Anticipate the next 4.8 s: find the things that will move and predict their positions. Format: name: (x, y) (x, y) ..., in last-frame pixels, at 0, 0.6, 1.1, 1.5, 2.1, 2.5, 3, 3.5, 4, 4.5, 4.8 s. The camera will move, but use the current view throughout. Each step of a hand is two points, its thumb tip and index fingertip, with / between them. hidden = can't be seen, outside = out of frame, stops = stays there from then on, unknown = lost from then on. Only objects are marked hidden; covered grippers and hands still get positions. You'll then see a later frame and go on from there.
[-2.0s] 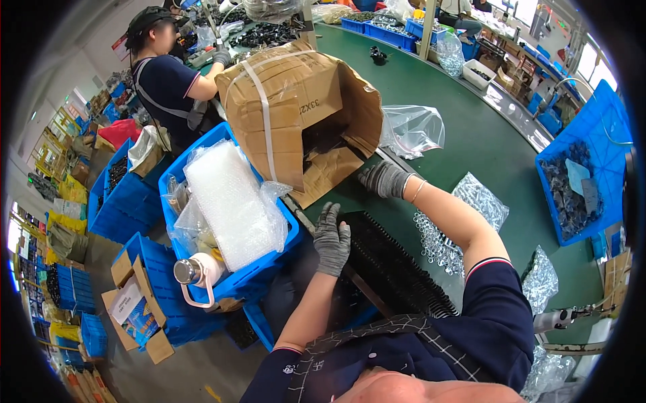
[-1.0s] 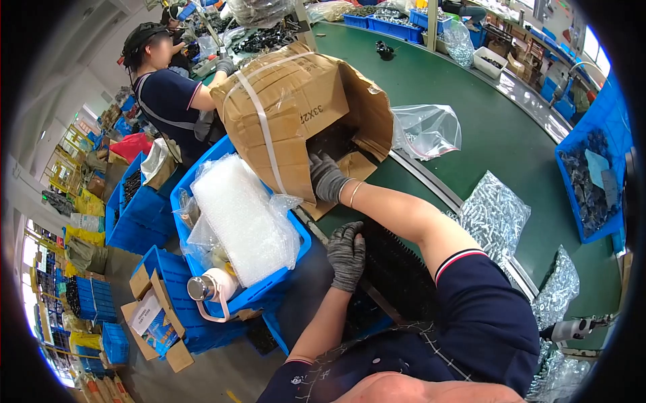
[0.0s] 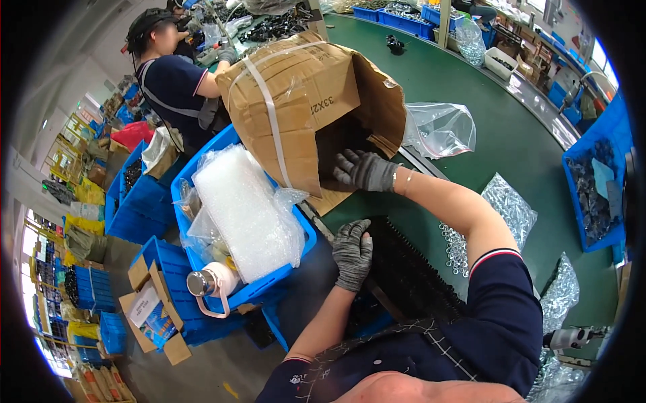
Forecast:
bunch of flat black metal plates: (333, 168) (346, 177) (349, 179) (376, 180) (370, 180) (368, 183) (366, 179) (361, 186) (361, 182) (358, 182) (352, 187)
left hand: (367, 235)/(367, 223) (366, 231)/(366, 221) (364, 231)/(361, 219) (367, 233)/(363, 216) (364, 229)/(359, 219) (366, 228)/(353, 214) (366, 228)/(355, 217) (363, 226)/(350, 215) (369, 221)/(362, 207) (359, 217)/(345, 202) (365, 225)/(354, 209)
right hand: (349, 182)/(335, 171) (364, 193)/(351, 166) (368, 190)/(366, 177) (411, 191)/(406, 173) (421, 193)/(411, 171) (382, 183)/(380, 183) (375, 169)/(387, 156) (378, 200)/(371, 198) (398, 190)/(379, 181) (375, 188)/(370, 173) (380, 213)/(363, 200)

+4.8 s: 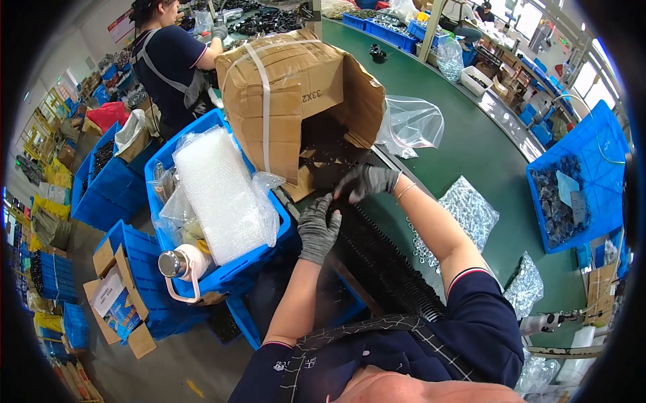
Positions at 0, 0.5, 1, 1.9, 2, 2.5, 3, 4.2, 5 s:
left hand: (338, 215)/(328, 198) (336, 209)/(324, 195) (332, 208)/(325, 198) (332, 208)/(323, 196) (334, 208)/(326, 196) (330, 204)/(320, 191) (333, 208)/(324, 194) (332, 209)/(318, 195) (333, 207)/(317, 191)
right hand: (354, 203)/(338, 190) (355, 174)/(342, 168) (319, 175)/(318, 164) (333, 180)/(330, 171) (349, 165)/(347, 150) (343, 170)/(336, 159) (337, 148)/(332, 127) (342, 154)/(341, 144) (350, 165)/(342, 154)

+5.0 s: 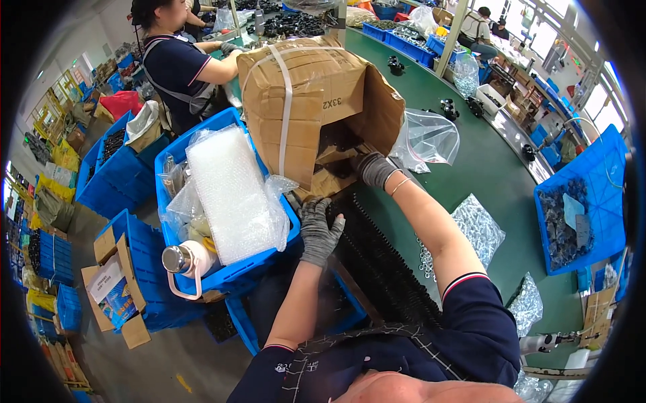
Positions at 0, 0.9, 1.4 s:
small stack of flat black metal plates: (344, 167) (340, 199) (339, 203)
left hand: (342, 217)/(327, 199) (340, 216)/(323, 199) (332, 206)/(319, 196)
right hand: (361, 176)/(353, 164) (343, 193)/(340, 187) (347, 198)/(343, 193)

